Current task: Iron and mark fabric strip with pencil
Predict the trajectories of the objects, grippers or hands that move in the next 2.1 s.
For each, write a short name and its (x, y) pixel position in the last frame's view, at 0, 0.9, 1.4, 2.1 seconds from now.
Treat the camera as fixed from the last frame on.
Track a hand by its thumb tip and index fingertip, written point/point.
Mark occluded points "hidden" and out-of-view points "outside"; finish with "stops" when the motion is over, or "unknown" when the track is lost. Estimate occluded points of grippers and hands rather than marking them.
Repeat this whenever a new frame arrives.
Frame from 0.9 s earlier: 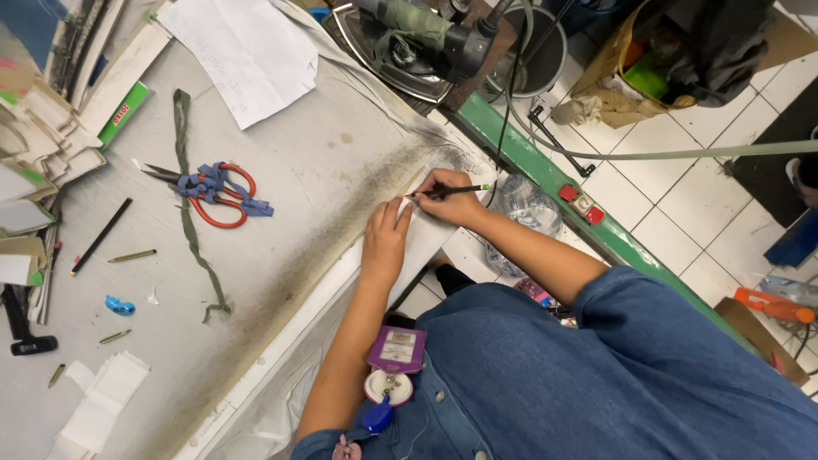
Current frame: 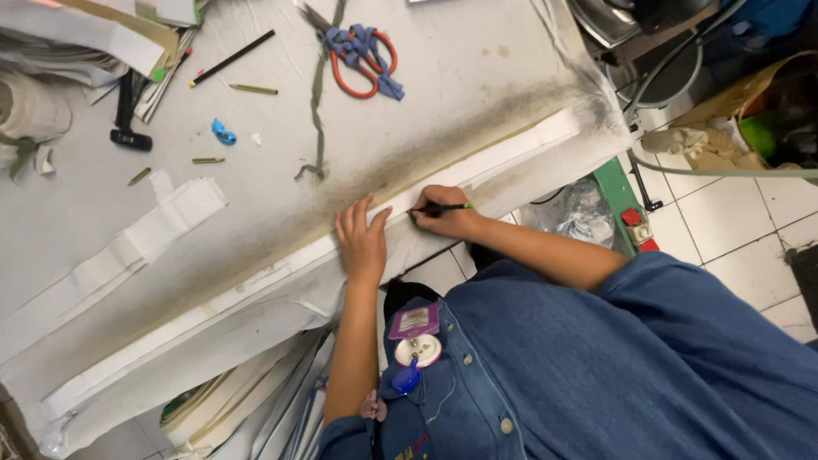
black pencil with green end: (441, 208) (222, 328) (155, 313) (223, 212)
left hand: (386, 231)/(391, 220) (186, 337)/(182, 333) (163, 363)/(138, 363) (218, 258)/(181, 254)
right hand: (415, 223)/(416, 214) (202, 349)/(203, 339) (158, 341)/(152, 336) (214, 249)/(215, 238)

